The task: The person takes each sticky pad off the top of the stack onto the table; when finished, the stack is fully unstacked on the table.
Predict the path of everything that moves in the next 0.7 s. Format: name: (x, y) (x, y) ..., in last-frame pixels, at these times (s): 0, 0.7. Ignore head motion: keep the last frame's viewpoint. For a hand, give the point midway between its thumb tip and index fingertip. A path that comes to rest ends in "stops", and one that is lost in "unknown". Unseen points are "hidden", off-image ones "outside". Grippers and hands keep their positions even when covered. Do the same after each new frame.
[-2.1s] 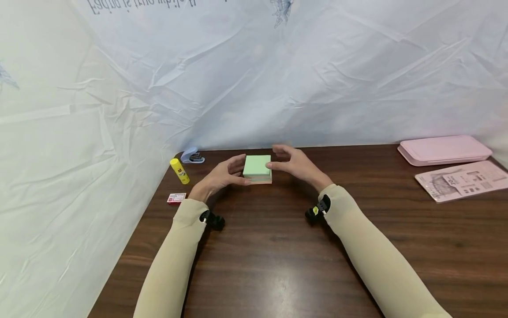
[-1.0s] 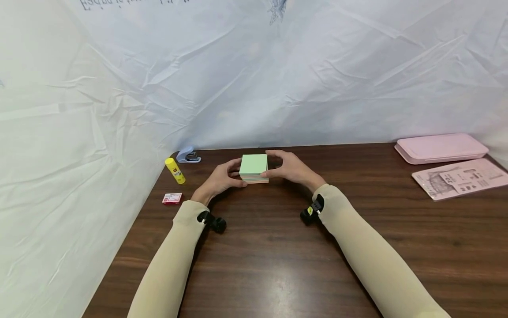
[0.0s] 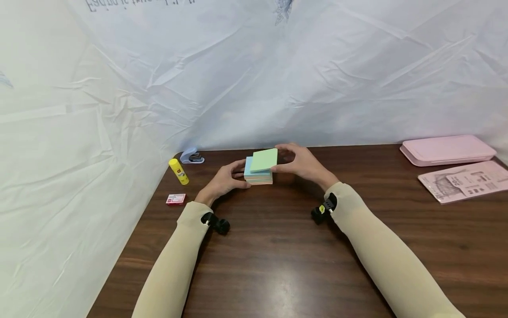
green sticky pad: (264, 160) (282, 150)
right hand: (274, 158) (294, 147)

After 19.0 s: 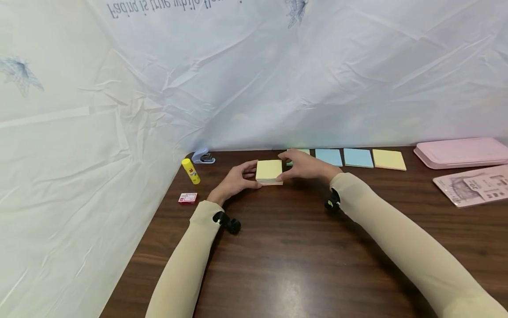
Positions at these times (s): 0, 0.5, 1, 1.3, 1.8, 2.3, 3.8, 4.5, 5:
yellow sticky pad: (269, 169) (269, 169) (279, 165) (289, 164) (301, 170) (301, 177) stops
right hand: (279, 167) (279, 169) (288, 164) (300, 164) (311, 170) (311, 176) (304, 172) (280, 169) (279, 171)

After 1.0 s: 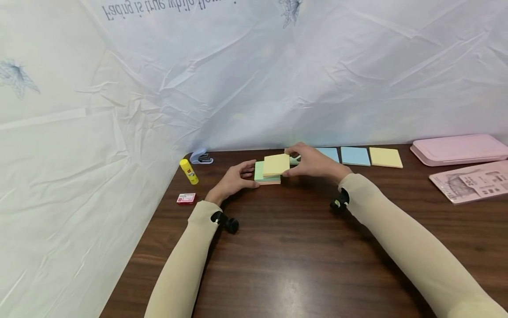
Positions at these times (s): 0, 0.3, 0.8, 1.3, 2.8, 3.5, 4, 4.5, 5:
yellow sticky pad: (276, 164) (286, 163) (298, 169) (297, 176) stops
green sticky pad: (260, 170) (260, 170) (260, 170) (260, 170) (260, 170) (260, 170) (267, 169) (279, 165) (307, 162)
right hand: (285, 163) (297, 163) (308, 169) (308, 175) (301, 170) (277, 169) (276, 170) (288, 164) (318, 162)

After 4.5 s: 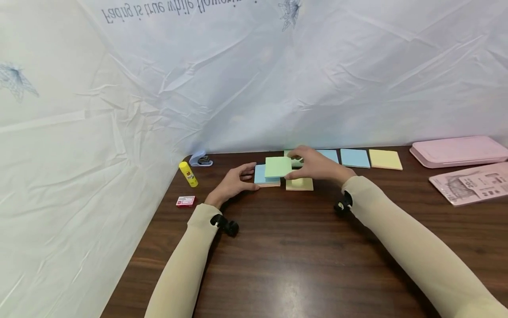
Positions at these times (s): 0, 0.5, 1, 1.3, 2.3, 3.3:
green sticky pad: (279, 167) (306, 164) (326, 171) (330, 174) (330, 179) (330, 183)
right hand: (288, 166) (317, 164) (338, 171) (342, 174) (342, 180) (316, 170)

